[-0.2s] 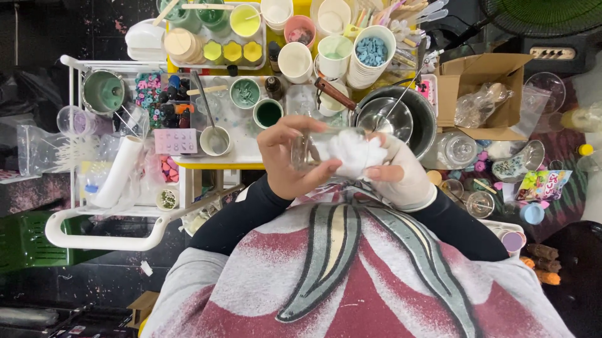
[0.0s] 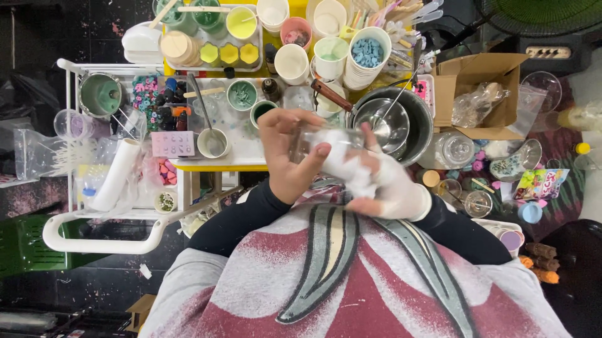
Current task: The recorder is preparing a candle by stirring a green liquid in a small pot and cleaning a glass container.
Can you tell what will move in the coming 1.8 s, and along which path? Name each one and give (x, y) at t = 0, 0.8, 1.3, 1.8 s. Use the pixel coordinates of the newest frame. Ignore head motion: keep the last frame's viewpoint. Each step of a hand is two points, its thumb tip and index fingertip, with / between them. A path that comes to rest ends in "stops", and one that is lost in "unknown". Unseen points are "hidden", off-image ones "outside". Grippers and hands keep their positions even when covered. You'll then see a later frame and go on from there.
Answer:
white paper towel: (346, 165) (331, 155) (330, 154) (328, 165)
left hand: (328, 145)/(291, 118) (317, 118)/(295, 106) (317, 120)/(302, 110) (333, 197)/(297, 164)
right hand: (355, 195)/(349, 154) (324, 180)/(325, 159) (336, 165)/(327, 157) (340, 187)/(331, 167)

